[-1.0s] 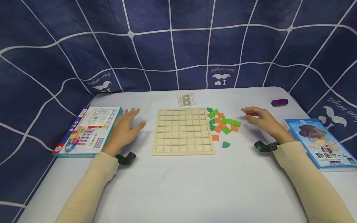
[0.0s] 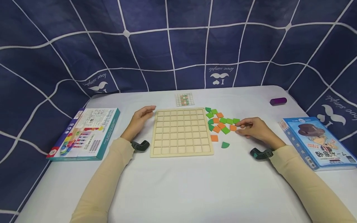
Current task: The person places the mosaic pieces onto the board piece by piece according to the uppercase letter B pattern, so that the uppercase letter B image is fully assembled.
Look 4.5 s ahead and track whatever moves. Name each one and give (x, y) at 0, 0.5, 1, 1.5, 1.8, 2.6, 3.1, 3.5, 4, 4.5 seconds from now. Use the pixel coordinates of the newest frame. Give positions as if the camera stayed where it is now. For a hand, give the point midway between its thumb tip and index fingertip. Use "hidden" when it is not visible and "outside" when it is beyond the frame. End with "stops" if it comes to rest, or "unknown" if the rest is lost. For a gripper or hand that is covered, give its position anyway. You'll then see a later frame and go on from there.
orange square tile: (233, 128) (233, 126) (228, 121) (214, 117) (207, 116) (192, 114) (183, 113) (177, 111) (173, 113) (173, 116)
left hand: (151, 110) (152, 117) stops
right hand: (236, 130) (237, 128) (230, 122) (216, 118) (209, 117) (194, 115) (184, 113) (177, 111) (173, 114) (174, 117)

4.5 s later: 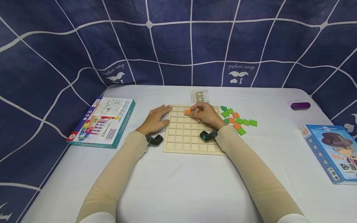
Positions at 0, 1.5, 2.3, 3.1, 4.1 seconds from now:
right hand: (188, 113) (201, 100) (234, 98) (235, 106) (233, 109)

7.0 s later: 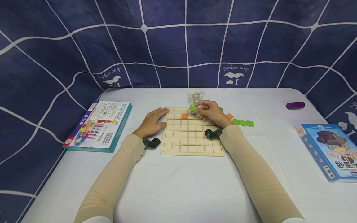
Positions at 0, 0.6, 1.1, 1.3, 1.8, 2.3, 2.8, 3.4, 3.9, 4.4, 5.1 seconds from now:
light green square tile: (192, 108) (191, 115) stops
dark green quarter-circle tile: (221, 110) (221, 110) (221, 110) (221, 110) (221, 110) (221, 110) (220, 109) (220, 108) (223, 105) (223, 105) (211, 106)
right hand: (193, 109) (192, 116) (192, 116) (194, 112) (211, 102) (221, 103) (219, 108) (220, 108) (223, 106) (224, 104) (212, 105)

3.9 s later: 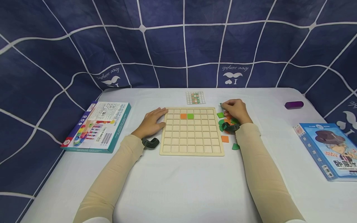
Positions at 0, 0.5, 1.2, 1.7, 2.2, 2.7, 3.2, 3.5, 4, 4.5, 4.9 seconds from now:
dark green quarter-circle tile: (221, 105) (222, 105) (210, 106) (200, 112) (197, 116) stops
right hand: (222, 105) (223, 104) (211, 105) (201, 110) (196, 114) (196, 115) (196, 114) (203, 113) (227, 113) (249, 116) (253, 119)

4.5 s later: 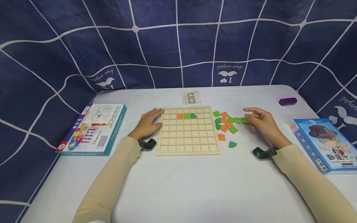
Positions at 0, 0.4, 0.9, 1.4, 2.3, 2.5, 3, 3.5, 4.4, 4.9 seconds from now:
light green square tile: (245, 121) (245, 121) (245, 121) (245, 121) (236, 119) (230, 118) (215, 119) (203, 119) (183, 119) (180, 121)
right hand: (244, 113) (248, 116) (249, 120) (248, 122) (240, 120) (233, 119) (218, 120) (205, 119) (184, 119) (181, 122)

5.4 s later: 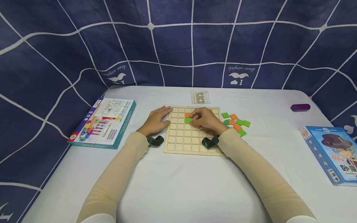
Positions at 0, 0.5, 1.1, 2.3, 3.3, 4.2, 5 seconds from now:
orange square tile: (230, 139) (230, 139) (230, 139) (230, 139) (229, 139) (230, 136) (221, 129)
right hand: (188, 121) (189, 121) (206, 123) (233, 134) (232, 142) (233, 138) (223, 131)

